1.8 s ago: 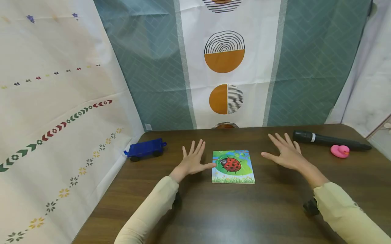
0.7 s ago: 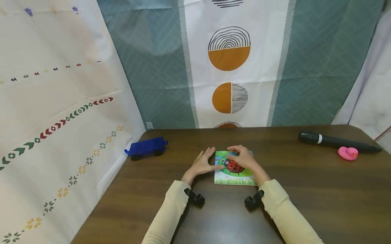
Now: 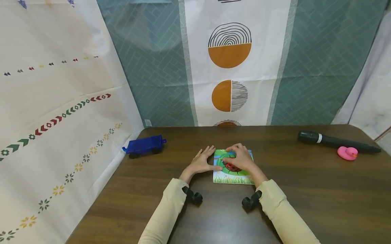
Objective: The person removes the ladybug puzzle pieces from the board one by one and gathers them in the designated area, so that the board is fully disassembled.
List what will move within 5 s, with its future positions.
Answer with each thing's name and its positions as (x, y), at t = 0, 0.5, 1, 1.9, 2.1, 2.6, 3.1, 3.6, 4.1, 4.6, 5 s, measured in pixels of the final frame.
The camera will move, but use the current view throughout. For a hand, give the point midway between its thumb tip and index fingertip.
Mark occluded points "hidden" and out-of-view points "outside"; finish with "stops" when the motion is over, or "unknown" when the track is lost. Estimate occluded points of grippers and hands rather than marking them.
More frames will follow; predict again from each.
green corner puzzle piece with ladybug antennae: (221, 155) (221, 155) (221, 155) (221, 155) (221, 155) (221, 154) (222, 154) (223, 153) (248, 144) (266, 148) (266, 150)
right hand: (223, 155) (223, 156) (223, 155) (223, 153) (222, 154) (222, 155) (222, 154) (224, 149) (251, 140) (268, 143) (268, 145)

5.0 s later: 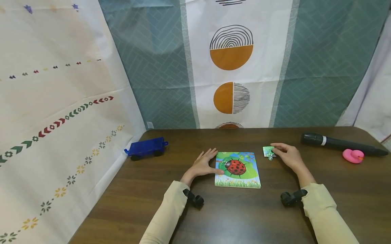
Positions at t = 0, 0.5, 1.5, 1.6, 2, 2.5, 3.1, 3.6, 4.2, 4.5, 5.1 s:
right hand: (271, 147) (272, 148) (250, 145) (241, 148) (228, 156) (226, 160) (226, 160) (226, 158) (230, 157) stops

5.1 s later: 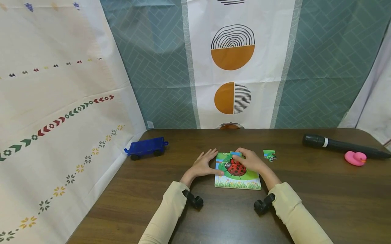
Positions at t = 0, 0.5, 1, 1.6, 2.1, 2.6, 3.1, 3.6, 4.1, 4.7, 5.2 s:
blue, green and red edge puzzle piece: (236, 155) (235, 153) (248, 143) (283, 145) (287, 153) (286, 155) stops
right hand: (232, 158) (232, 155) (246, 140) (284, 142) (289, 149) (288, 153) (289, 154) (284, 147) (249, 154) (241, 163) (241, 166)

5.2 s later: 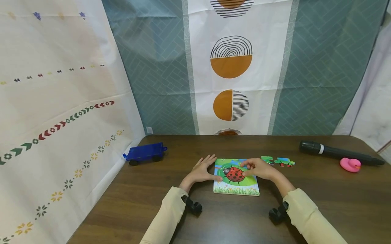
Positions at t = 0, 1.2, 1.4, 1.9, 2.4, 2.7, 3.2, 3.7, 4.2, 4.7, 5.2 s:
blue corner puzzle piece with leaves: (246, 165) (246, 165) (246, 165) (247, 166) (247, 166) (247, 164) (249, 157) (275, 149) (298, 153) (301, 160) (301, 162)
right hand: (239, 171) (239, 170) (239, 171) (239, 172) (239, 171) (241, 169) (245, 159) (275, 145) (296, 150) (301, 155) (301, 159)

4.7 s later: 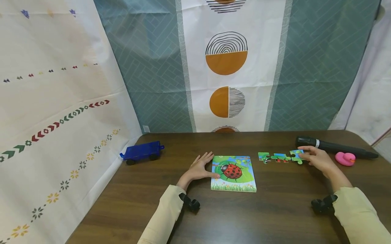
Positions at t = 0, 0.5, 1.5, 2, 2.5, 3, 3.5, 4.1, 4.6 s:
right hand: (297, 151) (297, 154) (300, 154) (284, 145) (239, 157) (222, 167) (221, 171) stops

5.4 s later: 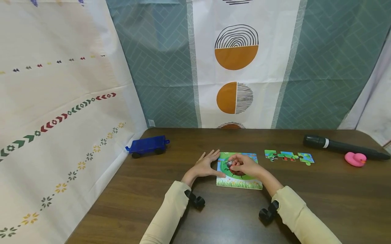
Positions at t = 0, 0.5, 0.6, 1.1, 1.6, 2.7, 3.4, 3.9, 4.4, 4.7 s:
green edge puzzle piece with ladybug face: (227, 165) (227, 165) (227, 164) (227, 161) (228, 158) (274, 165) stops
right hand: (228, 165) (227, 164) (227, 164) (227, 161) (230, 157) (276, 162) stops

